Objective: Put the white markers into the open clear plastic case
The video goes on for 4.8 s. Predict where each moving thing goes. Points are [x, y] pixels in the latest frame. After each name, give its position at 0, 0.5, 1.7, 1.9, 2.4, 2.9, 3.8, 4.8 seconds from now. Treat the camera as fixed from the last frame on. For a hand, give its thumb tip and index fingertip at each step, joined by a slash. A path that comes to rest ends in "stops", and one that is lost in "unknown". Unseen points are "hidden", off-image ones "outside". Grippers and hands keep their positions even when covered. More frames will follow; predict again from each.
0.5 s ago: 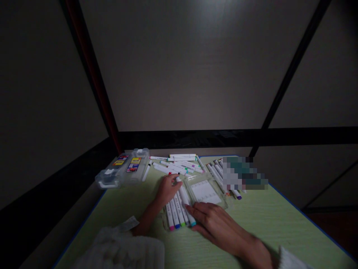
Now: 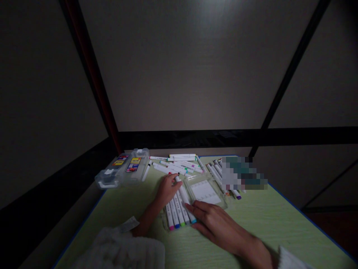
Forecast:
white marker with teal ends: [186, 200] [185, 200] [185, 200] [184, 198] [185, 197] [186, 201] [185, 202] [193, 190]
left hand: [180, 182]/[179, 175] [180, 183]/[179, 175] [180, 183]/[179, 176] [180, 182]/[178, 175] [179, 179]/[177, 173] [181, 184]/[180, 176] [182, 185]/[180, 177] [177, 174]/[175, 167]
right hand: [194, 224]/[184, 206] [192, 226]/[184, 208] [192, 226]/[182, 214] [192, 224]/[182, 212] [193, 219]/[184, 203] [192, 228]/[183, 214] [191, 232]/[183, 218] [204, 203]/[196, 194]

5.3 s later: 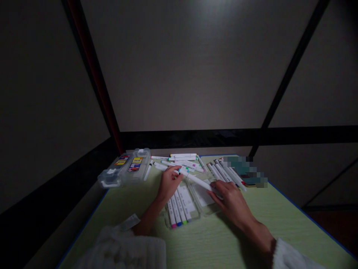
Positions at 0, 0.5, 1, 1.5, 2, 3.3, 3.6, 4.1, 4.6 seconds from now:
white marker with teal ends: [197, 181] [199, 179] [237, 167] [240, 176] [240, 176] [234, 171] [238, 177] stops
white marker with red band: [159, 167] [159, 167] [159, 167] [159, 167] [159, 167] [159, 167] [159, 167] [166, 171] [168, 173]
left hand: [182, 175]/[182, 167] [181, 176]/[183, 167] [182, 179]/[184, 174] [184, 181]/[186, 177] [185, 181]/[186, 178] [183, 180]/[184, 178] [178, 177]/[180, 175] [167, 177]/[171, 172] [169, 179]/[174, 173]
right hand: [210, 190]/[210, 190] [213, 187]/[214, 188] [244, 175]/[247, 183] [242, 179]/[243, 180] [242, 180]/[242, 180] [232, 178]/[230, 177] [224, 182]/[221, 181] [221, 186]/[217, 185] [218, 189]/[213, 187]

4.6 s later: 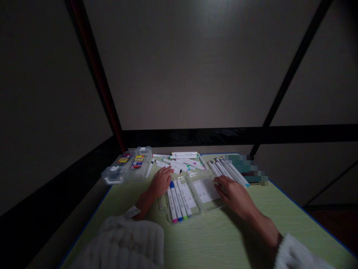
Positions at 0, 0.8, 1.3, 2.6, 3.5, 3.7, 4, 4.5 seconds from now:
white marker with red band: [169, 170] [170, 171] [171, 173] [167, 174] [177, 169] [181, 168] [186, 172] [189, 180]
left hand: [170, 176]/[175, 171] [171, 175]/[173, 177] [171, 175]/[175, 178] [161, 176]/[166, 174] [177, 172]/[179, 166] [183, 174]/[182, 167] [189, 178]/[187, 169] [196, 186]/[189, 175]
right hand: [219, 186]/[214, 184] [216, 190]/[213, 190] [217, 190]/[213, 190] [217, 190]/[214, 190] [214, 193]/[211, 194] [213, 194]/[210, 195] [210, 195]/[208, 198] [203, 204]/[198, 202]

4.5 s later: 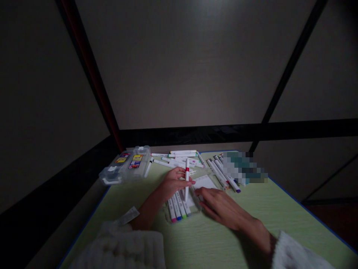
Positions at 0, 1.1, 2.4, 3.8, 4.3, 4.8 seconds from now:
white marker with red band: [187, 179] [189, 188] [186, 191] [186, 194] stops
left hand: [194, 184]/[187, 174] [193, 177]/[186, 167] [179, 178]/[182, 175] [179, 179]/[181, 178] [175, 176]/[181, 177] [175, 179]/[183, 180]
right hand: [202, 203]/[197, 201] [195, 214]/[185, 205] [194, 211]/[187, 207] [193, 215]/[188, 208] [197, 217]/[189, 200] [198, 218]/[189, 201]

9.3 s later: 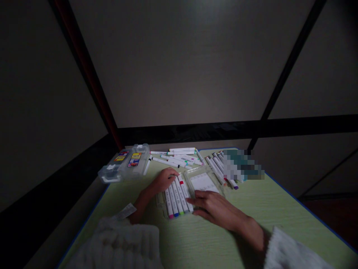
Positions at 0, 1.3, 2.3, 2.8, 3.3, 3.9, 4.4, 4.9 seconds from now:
left hand: [174, 178]/[180, 177] [174, 168]/[177, 163] [170, 167]/[178, 163] [168, 169]/[177, 162] [168, 169]/[178, 162] [168, 169]/[177, 162] stops

